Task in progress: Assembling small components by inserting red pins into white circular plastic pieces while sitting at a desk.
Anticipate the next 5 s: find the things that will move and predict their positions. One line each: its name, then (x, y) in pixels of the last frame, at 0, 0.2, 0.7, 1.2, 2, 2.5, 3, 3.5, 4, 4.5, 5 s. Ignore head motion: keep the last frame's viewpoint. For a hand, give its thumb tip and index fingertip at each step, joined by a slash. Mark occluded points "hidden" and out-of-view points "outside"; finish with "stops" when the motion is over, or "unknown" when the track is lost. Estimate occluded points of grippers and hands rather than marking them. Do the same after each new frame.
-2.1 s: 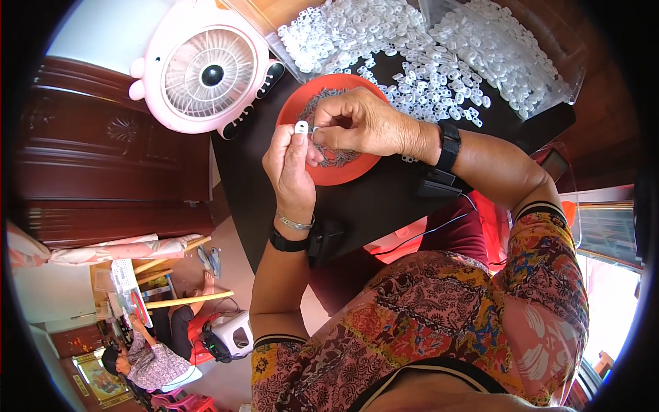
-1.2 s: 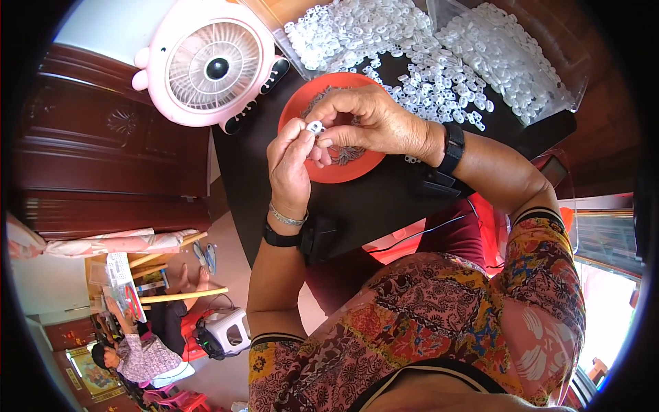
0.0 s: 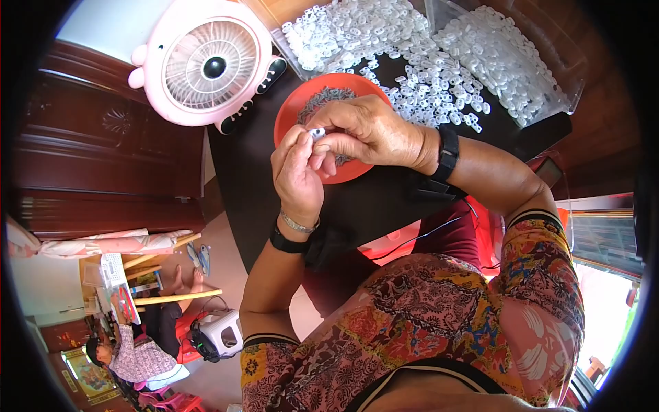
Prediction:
white oval plastic piece: (316, 134) (315, 133) (316, 131) (318, 135) (315, 129) (310, 124) (298, 124) (302, 125) (301, 124) (308, 124) (316, 127)
left hand: (300, 131)/(314, 155) (298, 133)/(313, 151) (303, 124)/(318, 140) (307, 131)/(320, 147) (303, 129)/(318, 138) (301, 126)/(315, 134) (286, 125)/(302, 131) (291, 128)/(307, 133) (292, 126)/(308, 131) (299, 126)/(313, 134) (305, 124)/(317, 135)
right hand: (322, 150)/(316, 137) (320, 149)/(315, 136) (323, 149)/(313, 125) (322, 153)/(319, 136) (323, 147)/(318, 123) (318, 137)/(322, 134) (316, 134)/(321, 142) (318, 136)/(324, 145) (319, 134)/(323, 140) (318, 133)/(324, 140) (323, 144)/(310, 119)

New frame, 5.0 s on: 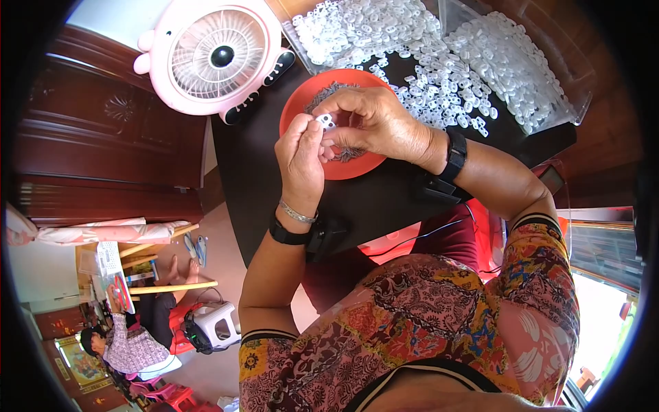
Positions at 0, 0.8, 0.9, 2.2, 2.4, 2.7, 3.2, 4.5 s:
white oval plastic piece: (323, 122) (327, 129) (328, 130) (287, 116) (289, 120) (307, 123) (309, 123) (297, 117)
small metal ring clip: (331, 126) (331, 129) (332, 130) (316, 125) (316, 123) (316, 121) (319, 124) (319, 117)
left hand: (312, 119)/(324, 130) (316, 129)/(324, 147) (316, 129)/(324, 148) (282, 119)/(298, 127) (285, 122)/(303, 129) (300, 124)/(316, 131) (302, 123)/(318, 131) (290, 121)/(306, 124)
right hand: (329, 140)/(317, 113) (331, 150)/(328, 132) (331, 149)/(328, 131) (324, 124)/(324, 131) (326, 121)/(325, 129) (324, 125)/(323, 129) (325, 128)/(322, 127) (327, 117)/(326, 120)

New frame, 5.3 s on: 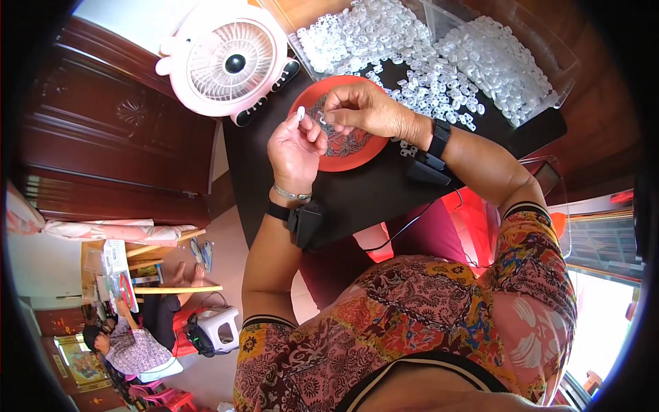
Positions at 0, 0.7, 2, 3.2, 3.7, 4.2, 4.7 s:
white oval plastic piece: (301, 113) (266, 115) (314, 116) (293, 116) hidden hidden hidden
left hand: (293, 111)/(305, 126) (288, 130)/(289, 110) (306, 120)/(319, 124) (287, 120)/(300, 126) (316, 102)/(324, 105) (326, 83)/(336, 88) (330, 81)/(341, 85)
right hand: (328, 118)/(330, 120) (308, 111)/(307, 108) (330, 129)/(332, 130) (329, 116)/(332, 116) (356, 90)/(356, 91) (441, 97)/(444, 102) (458, 114)/(460, 117)

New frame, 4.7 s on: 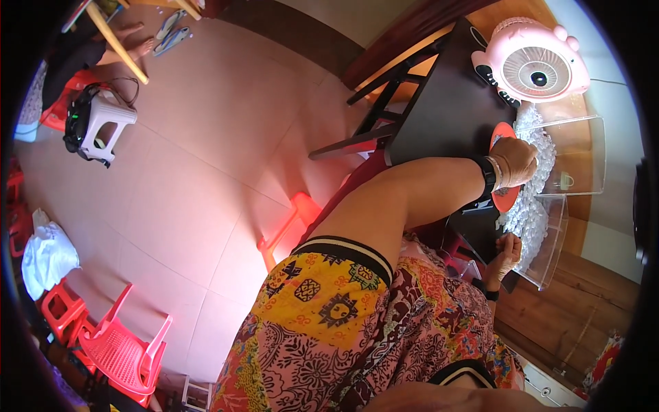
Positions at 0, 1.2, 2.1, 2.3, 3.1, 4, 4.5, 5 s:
white oval plastic piece: hidden (520, 159) (515, 164) (515, 165) (514, 168) (516, 175) (515, 180) (520, 183)
small metal ring clip: hidden (516, 171) (508, 172) (508, 171) (514, 175) (515, 179) (518, 182) (520, 186)
left hand: (532, 160)/(524, 162) (520, 155)/(513, 164) (515, 161)/(508, 167) (516, 162)/(508, 169) (514, 164)/(507, 170) (517, 170)/(506, 176) (515, 172)/(504, 178) (523, 177)/(509, 181)
right hand: (511, 234)/(508, 235) (519, 175)/(514, 175) (509, 176)/(506, 178) (509, 176)/(505, 177) (509, 180)/(512, 177) (509, 182)/(519, 174) (511, 187)/(519, 181) (514, 190)/(525, 183)

